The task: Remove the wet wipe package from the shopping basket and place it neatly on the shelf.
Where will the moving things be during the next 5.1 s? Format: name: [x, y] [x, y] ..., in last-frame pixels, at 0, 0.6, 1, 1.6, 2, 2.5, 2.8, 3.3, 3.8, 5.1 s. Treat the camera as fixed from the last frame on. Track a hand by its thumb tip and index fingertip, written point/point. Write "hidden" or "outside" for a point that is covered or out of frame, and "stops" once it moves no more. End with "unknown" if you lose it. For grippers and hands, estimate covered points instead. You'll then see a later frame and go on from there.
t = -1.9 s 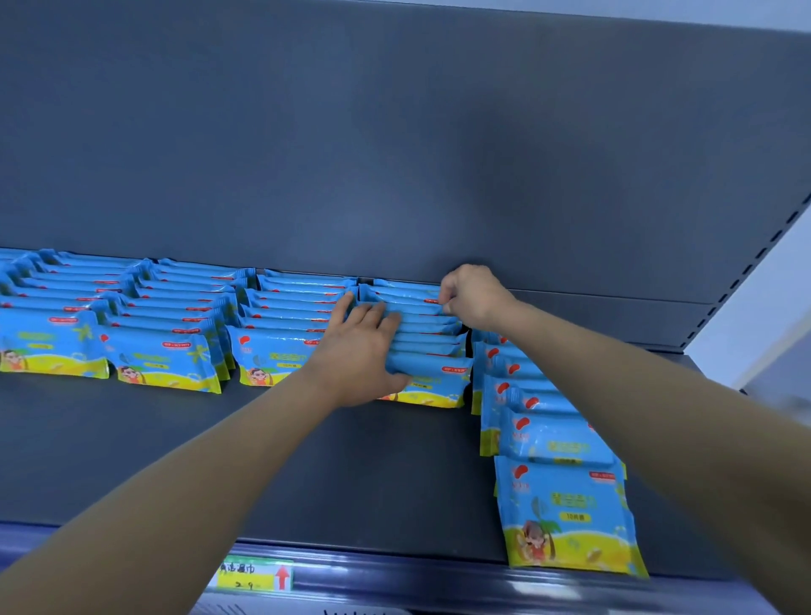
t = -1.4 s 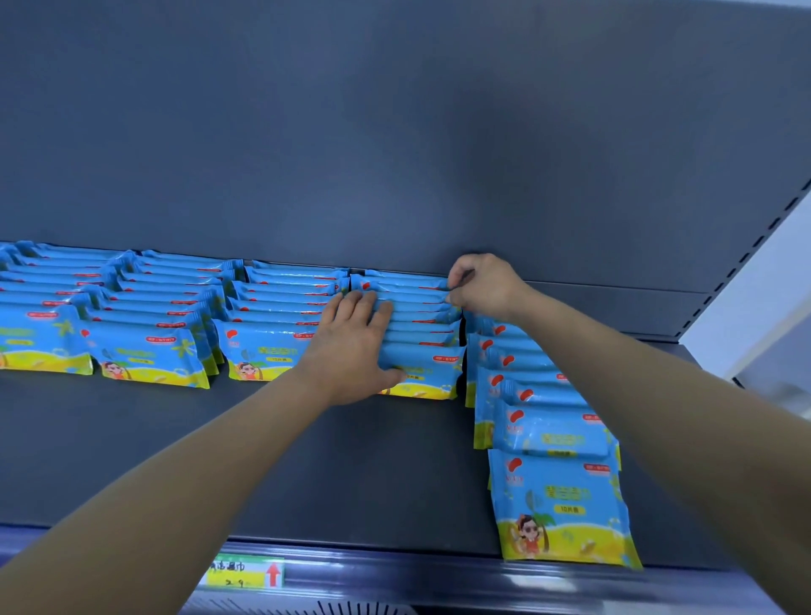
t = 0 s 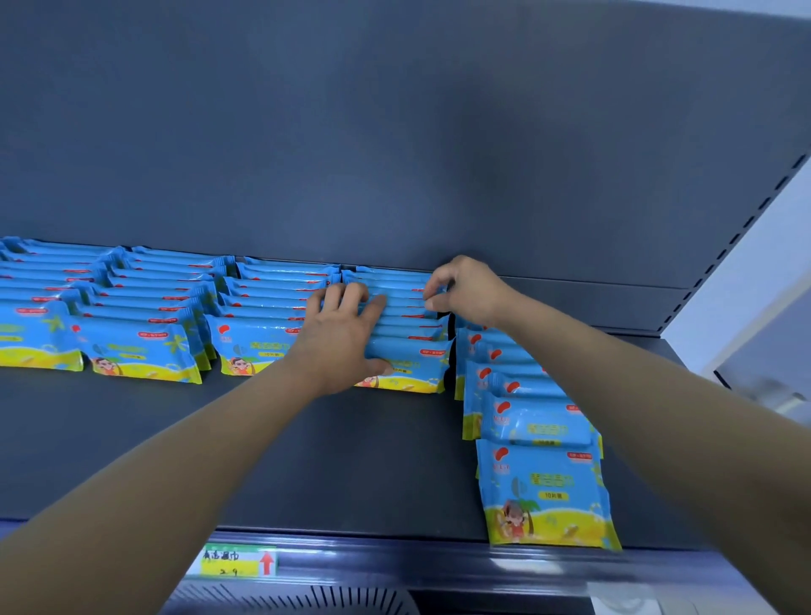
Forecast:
blue and yellow wet wipe pack: [546, 496] [546, 496] [546, 496] [546, 496] [546, 496] [546, 496] [546, 496] [546, 496] [546, 496] [553, 459]
blue and yellow wet wipe pack: [399, 365] [391, 367] [384, 377] [341, 393] [379, 380] [393, 367] stops
bunch of blue wet wipe packs: [520, 380] [520, 380] [520, 380] [520, 380] [520, 380] [520, 380] [520, 380] [520, 380] [520, 380] [519, 359]
left hand: [396, 363]/[384, 294] [385, 357]/[371, 327] [373, 366]/[361, 349] [327, 380]/[313, 363] [379, 355]/[375, 306] [381, 369]/[387, 306] [376, 374]/[385, 304] [397, 366]/[399, 290] [394, 365]/[396, 289] [533, 467]/[527, 383]
right hand: [422, 306]/[424, 299] [426, 306]/[431, 303] [416, 327]/[414, 327] [415, 339]/[419, 322] [469, 299]/[450, 296] [463, 285]/[452, 279] [448, 272]/[435, 279] [456, 275]/[446, 287] [487, 260]/[470, 264] [534, 333]/[543, 334]

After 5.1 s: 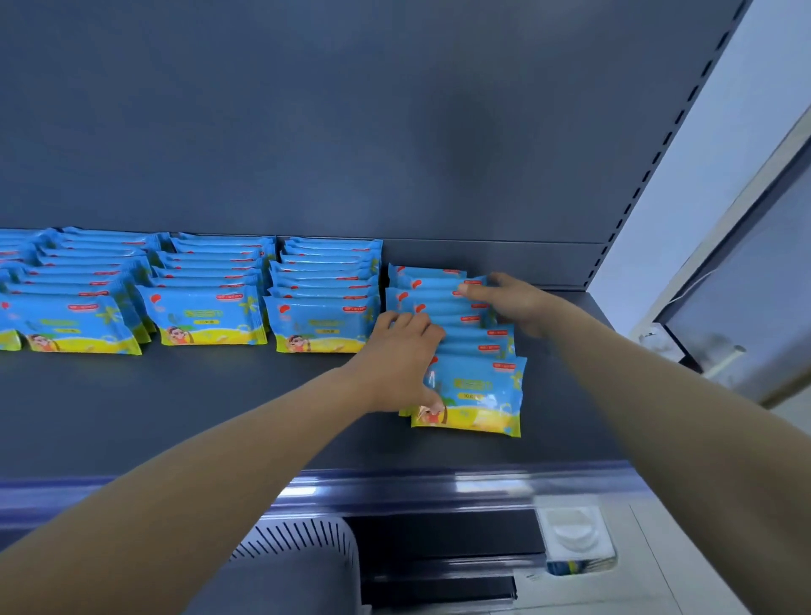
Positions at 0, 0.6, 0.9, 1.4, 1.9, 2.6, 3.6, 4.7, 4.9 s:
blue and yellow wet wipe pack: [469, 394] [469, 386] [475, 360] [458, 331] [458, 333] [450, 332] [446, 331] [387, 359] [354, 362]
bunch of blue wet wipe packs: [446, 313] [445, 306] [447, 293] [442, 279] [438, 277] [438, 275] [438, 276] [438, 292] [442, 288]
left hand: [449, 402]/[445, 330] [445, 386]/[451, 306] [444, 364]/[440, 312] [440, 337]/[455, 271] [457, 331]/[450, 264] [450, 330]/[454, 278] [447, 329]/[439, 270] [371, 357]/[378, 333] [335, 360]/[343, 331]
right hand: [455, 287]/[471, 290] [446, 283]/[448, 291] [458, 274]/[452, 268] [456, 240]/[449, 271] [451, 253]/[469, 259] [466, 280]/[462, 273] [491, 270]/[480, 260] [447, 295]/[452, 285] [391, 305]/[390, 290]

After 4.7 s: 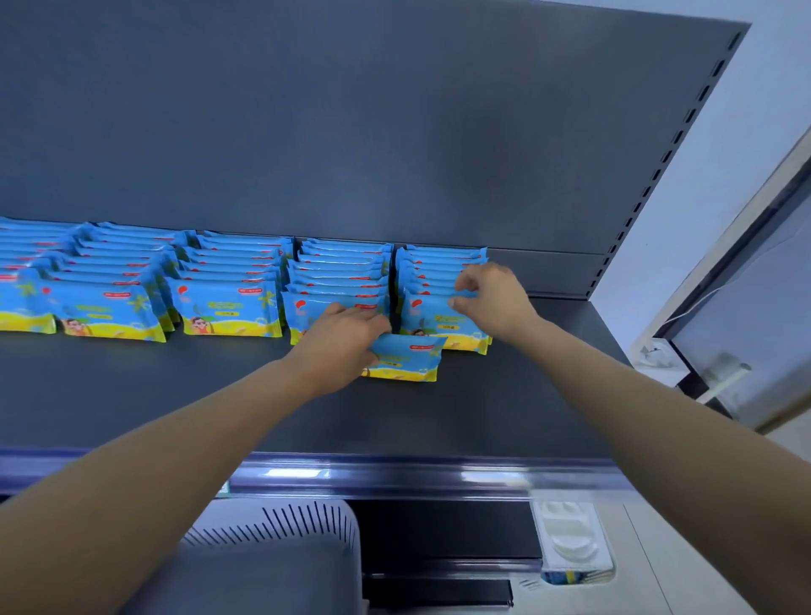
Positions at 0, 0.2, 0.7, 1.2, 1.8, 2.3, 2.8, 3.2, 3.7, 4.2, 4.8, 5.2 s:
blue and yellow wet wipe pack: [393, 356] [361, 357] [317, 340] [334, 335] [334, 334] [321, 327] stops
left hand: [378, 354]/[386, 331] [344, 355]/[353, 328] [294, 333]/[303, 308] [315, 325]/[321, 297] [338, 325]/[338, 285] [429, 324]/[410, 268] [429, 320]/[406, 282] [427, 322]/[399, 297] [432, 326]/[399, 290] [440, 329]/[427, 260] [446, 325]/[432, 260] [449, 328]/[443, 256]
right hand: [452, 298]/[457, 289] [399, 305]/[398, 291] [402, 294]/[405, 277] [457, 327]/[458, 288] [451, 320]/[468, 269] [480, 261]/[498, 267] [477, 278]/[471, 282] [497, 272]/[487, 287] [481, 279]/[474, 286] [470, 267]/[472, 270] [481, 262]/[483, 261] [481, 247]/[472, 248]

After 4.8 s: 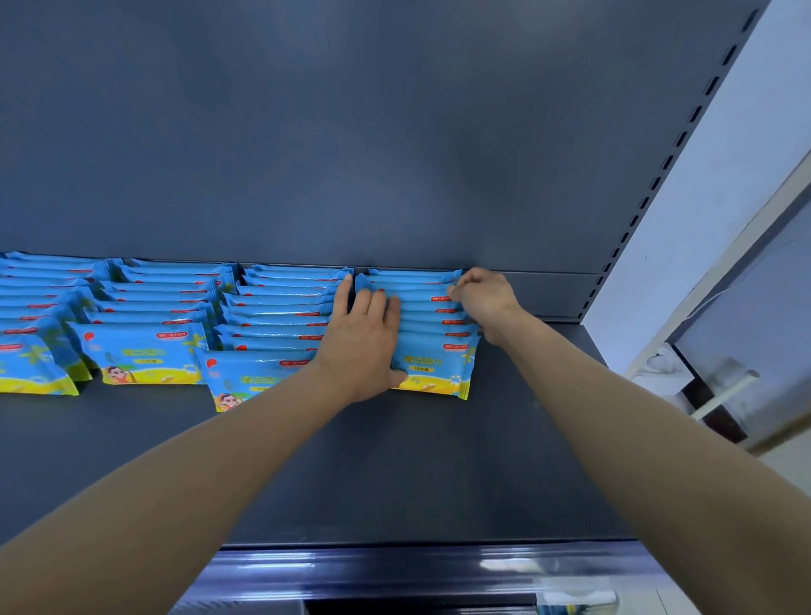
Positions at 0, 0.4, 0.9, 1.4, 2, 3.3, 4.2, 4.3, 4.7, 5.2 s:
blue and yellow wet wipe pack: [260, 377] [260, 377] [260, 377] [260, 377] [260, 377] [260, 377] [269, 391] [258, 390] [178, 428] outside
blue and yellow wet wipe pack: [271, 344] [271, 344] [271, 344] [271, 344] [271, 344] [271, 344] [279, 354] [276, 354] [251, 392] [16, 424]
bunch of blue wet wipe packs: [417, 330] [418, 331] [419, 330] [419, 331] [420, 330] [422, 331] [433, 326] stops
left hand: [411, 367]/[395, 290] [415, 370]/[407, 285] [419, 367]/[404, 282] [419, 368]/[403, 284] [410, 376]/[412, 288] [418, 380]/[412, 289] [242, 382]/[243, 355] [230, 387]/[236, 355] [136, 431]/[142, 403] outside
right hand: [454, 288]/[455, 288] [454, 271]/[443, 273] [464, 269]/[459, 270] [466, 275]/[459, 277] [458, 298]/[459, 312] [487, 273]/[474, 272] [331, 350]/[305, 332] [319, 353]/[309, 331] [310, 380]/[287, 362] [104, 399]/[87, 361]

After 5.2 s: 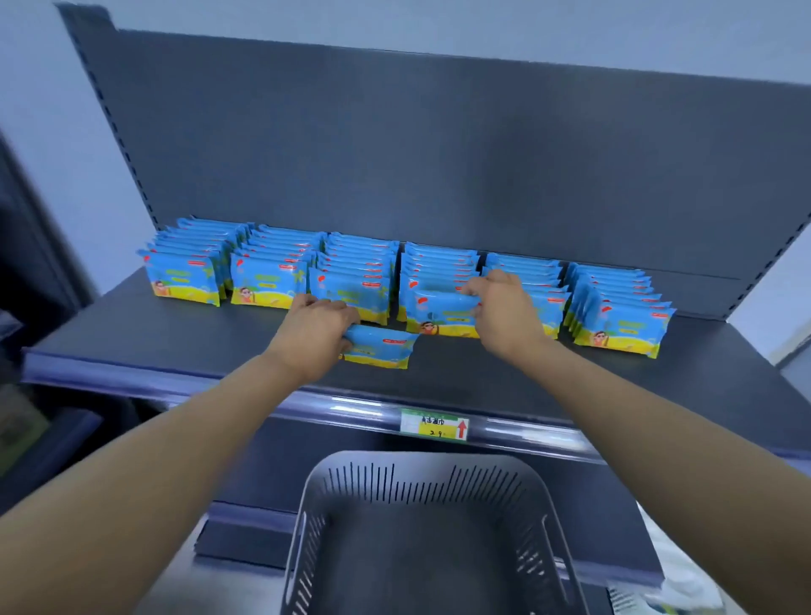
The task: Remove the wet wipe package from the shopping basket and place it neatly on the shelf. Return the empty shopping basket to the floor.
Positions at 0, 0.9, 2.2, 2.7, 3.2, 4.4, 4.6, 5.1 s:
blue and yellow wet wipe pack: [373, 345] [166, 291] [189, 297] [295, 307] [420, 323] [437, 309] stops
blue and yellow wet wipe pack: [446, 313] [249, 291] [267, 288] [259, 285] stops
left hand: [348, 336]/[354, 323] [125, 275]/[141, 267] [159, 281]/[169, 271] [267, 295]/[273, 282] [398, 309]/[399, 299] [424, 290]/[432, 270] [422, 275]/[435, 257] [411, 310]/[420, 292]
right hand: [488, 306]/[467, 286] [271, 277]/[260, 267] [275, 286]/[280, 263] [355, 247]/[358, 235] [486, 287]/[489, 272] [474, 310]/[482, 287] [474, 295]/[482, 271] [463, 314]/[468, 287]

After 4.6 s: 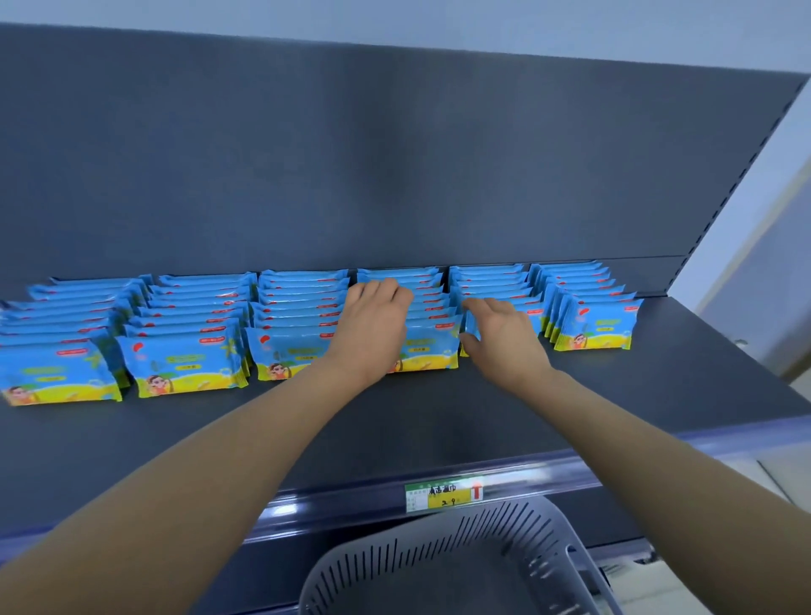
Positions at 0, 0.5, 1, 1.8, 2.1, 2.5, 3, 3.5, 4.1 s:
gray plastic shopping basket: [456, 573] [456, 573] outside outside outside outside outside outside hidden
left hand: [399, 315]/[409, 291] [407, 373]/[412, 347] outside/[361, 574] outside outside outside outside outside unknown
right hand: [462, 328]/[464, 297] [468, 364]/[464, 327] [541, 591]/[543, 547] [596, 574]/[590, 590] outside outside unknown

